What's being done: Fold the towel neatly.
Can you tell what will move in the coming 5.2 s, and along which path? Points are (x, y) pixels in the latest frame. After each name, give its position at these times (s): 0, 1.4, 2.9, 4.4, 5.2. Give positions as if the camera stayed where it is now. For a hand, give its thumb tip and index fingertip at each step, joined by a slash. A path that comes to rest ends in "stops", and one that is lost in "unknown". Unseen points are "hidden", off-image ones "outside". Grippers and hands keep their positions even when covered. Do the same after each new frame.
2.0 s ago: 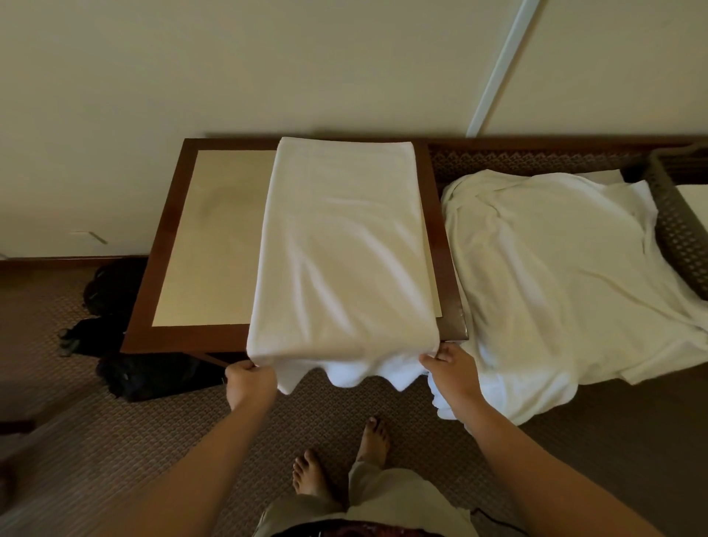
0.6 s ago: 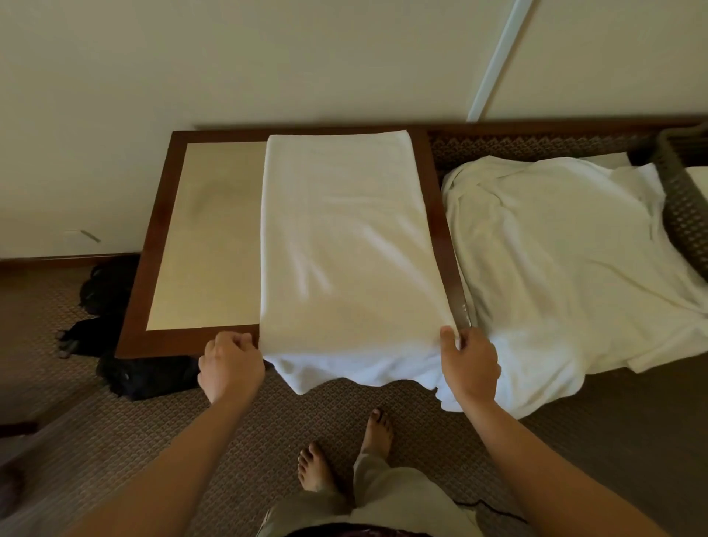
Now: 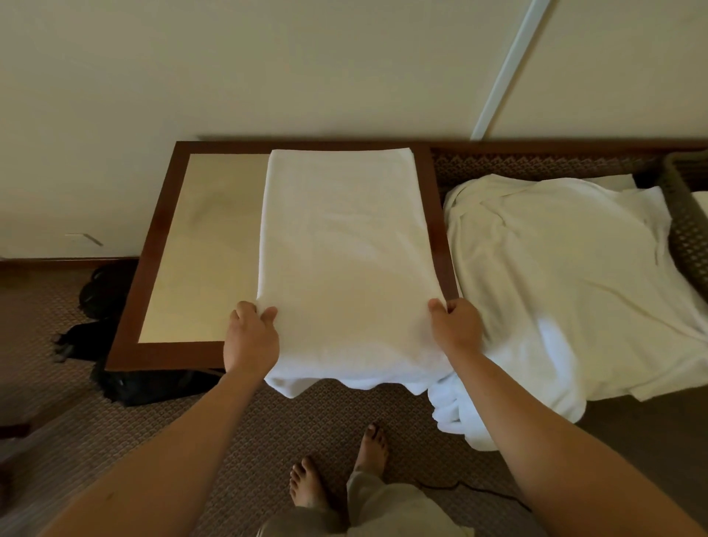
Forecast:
white towel with gold hotel lettering: (347, 271) (349, 264) (339, 226) (333, 270) (331, 291)
left hand: (266, 304)/(256, 315) (319, 280)/(301, 252) (311, 136)/(293, 141) (261, 401)/(262, 374) (248, 383)/(247, 385)
right hand: (435, 298)/(441, 315) (396, 264)/(405, 232) (381, 138)/(391, 140) (411, 341)/(415, 315) (429, 374)/(428, 384)

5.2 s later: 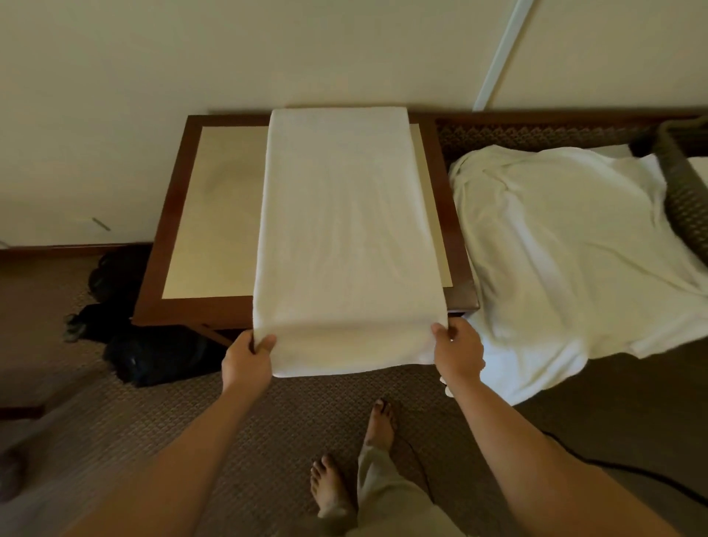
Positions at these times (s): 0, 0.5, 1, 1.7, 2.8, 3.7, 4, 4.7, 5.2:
white towel with gold hotel lettering: (345, 249) (346, 243) (344, 253) (339, 260) (335, 218) (338, 197) (338, 188) (333, 193) (325, 198)
left hand: (269, 333)/(268, 336) (279, 330)/(273, 327) (265, 341)/(259, 337) (234, 370)/(257, 354) (231, 210)/(244, 228) (252, 172)/(248, 178) (330, 200)/(334, 189) (275, 272)/(271, 236) (231, 232)/(234, 221)
right hand: (440, 325)/(440, 334) (422, 328)/(424, 314) (423, 344)/(426, 337) (443, 375)/(424, 347) (428, 218)/(428, 237) (410, 174)/(425, 166) (344, 198)/(348, 174) (387, 264)/(397, 225) (400, 255)/(395, 246)

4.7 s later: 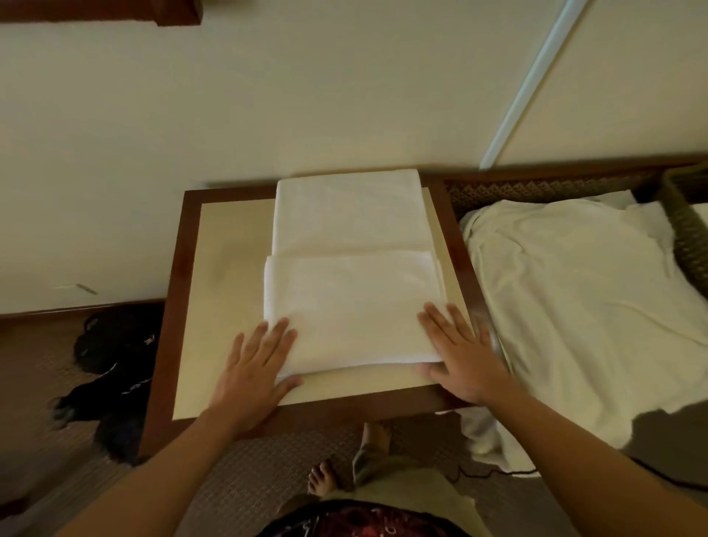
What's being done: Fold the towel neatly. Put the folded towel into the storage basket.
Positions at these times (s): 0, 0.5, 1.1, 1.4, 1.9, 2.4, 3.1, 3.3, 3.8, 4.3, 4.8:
white towel with gold hotel lettering: (352, 279) (345, 302) (341, 327) (344, 292) (341, 275) (305, 334) (306, 351) (306, 349) (306, 350) (314, 365) (449, 377)
left hand: (297, 376)/(289, 332) (252, 351)/(253, 334) (226, 264)/(234, 264) (261, 220)/(264, 223) (285, 211)/(268, 199) (251, 337)/(238, 324) (270, 353)/(234, 353) (247, 344)/(238, 351) (254, 328)/(245, 342) (267, 334)/(254, 343) (408, 328)/(391, 329)
right hand: (420, 362)/(424, 313) (436, 358)/(428, 346) (443, 285)/(439, 283) (423, 237)/(424, 234) (420, 227)/(419, 230) (403, 380)/(408, 383) (360, 343)/(373, 351) (345, 335)/(371, 345) (330, 334)/(349, 341) (341, 356)/(352, 356) (477, 363)/(485, 354)

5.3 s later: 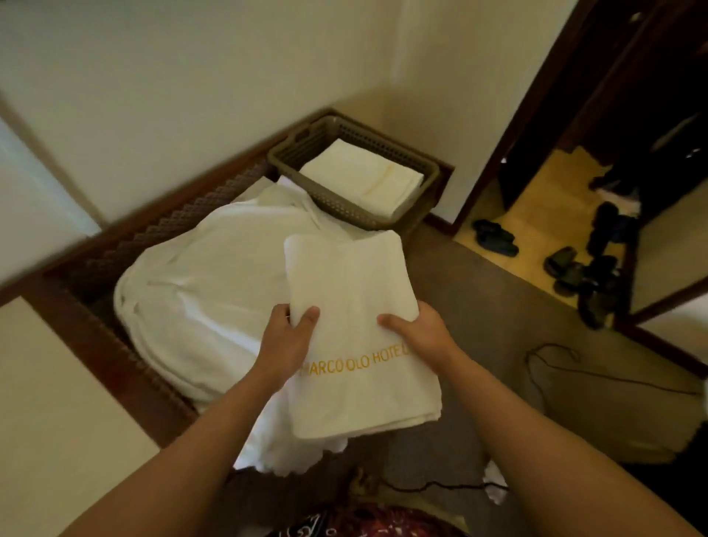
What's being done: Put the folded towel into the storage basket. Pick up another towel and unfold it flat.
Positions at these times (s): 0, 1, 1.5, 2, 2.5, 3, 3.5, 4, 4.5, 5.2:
white towel with gold hotel lettering: (356, 334) (447, 192) (368, 162) (359, 174) (360, 182) (355, 167) stops
white towel: (216, 304) (216, 304) (216, 304) (216, 304) (216, 304) (216, 304) (216, 304) (269, 254) (305, 298) (315, 470)
left hand: (314, 305)/(301, 312) (427, 154)/(416, 163) (342, 133)/(337, 148) (370, 166)/(354, 187) (370, 188)/(355, 195) (324, 187)/(306, 185) (230, 212)/(218, 207) (243, 204)/(234, 200) (246, 259)/(250, 261) (235, 472)/(251, 490)
right hand: (380, 318)/(388, 311) (472, 159)/(477, 165) (394, 123)/(392, 125) (391, 148)/(385, 153) (401, 169)/(399, 167) (337, 171)/(323, 162) (258, 196)/(243, 188) (257, 182)/(256, 186) (355, 226)/(351, 225) (303, 429)/(311, 409)

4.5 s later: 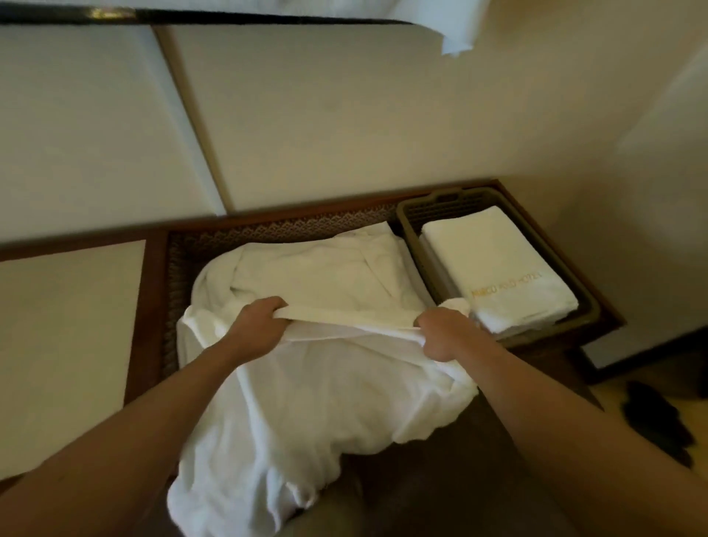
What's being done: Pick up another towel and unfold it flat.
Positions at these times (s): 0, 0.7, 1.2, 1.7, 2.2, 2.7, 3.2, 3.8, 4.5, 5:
white towel: (315, 393) outside hidden hidden hidden hidden hidden hidden hidden hidden
left hand: (288, 315)/(291, 319) outside outside outside outside outside outside outside outside outside
right hand: (425, 342)/(424, 336) outside outside outside outside outside outside outside outside outside

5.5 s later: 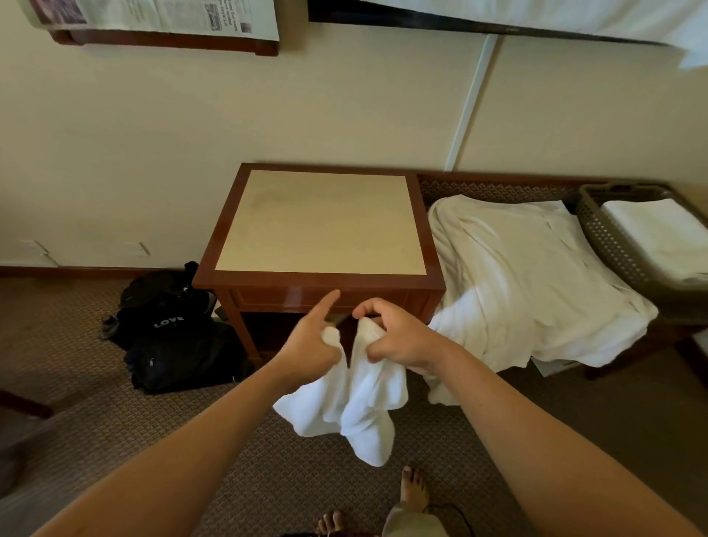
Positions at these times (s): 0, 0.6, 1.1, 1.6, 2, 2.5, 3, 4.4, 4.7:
white towel: (348, 393) (319, 394) (325, 411) (344, 420) (342, 424) (337, 418) (349, 403) (344, 406) (348, 377)
left hand: (333, 355)/(349, 299) (275, 355)/(289, 347) (339, 348)/(336, 346) (345, 359)/(352, 357) (351, 360)/(351, 362) (355, 353)/(348, 350) (333, 359)/(335, 352) (325, 385)/(337, 395) (274, 353)/(283, 352)
right hand: (370, 358)/(354, 318) (388, 343)/(384, 352) (345, 339)/(352, 361) (352, 349)/(355, 339) (357, 355)/(354, 346) (359, 343)/(356, 333) (360, 326)/(353, 323) (345, 320)/(340, 314) (423, 296)/(409, 286)

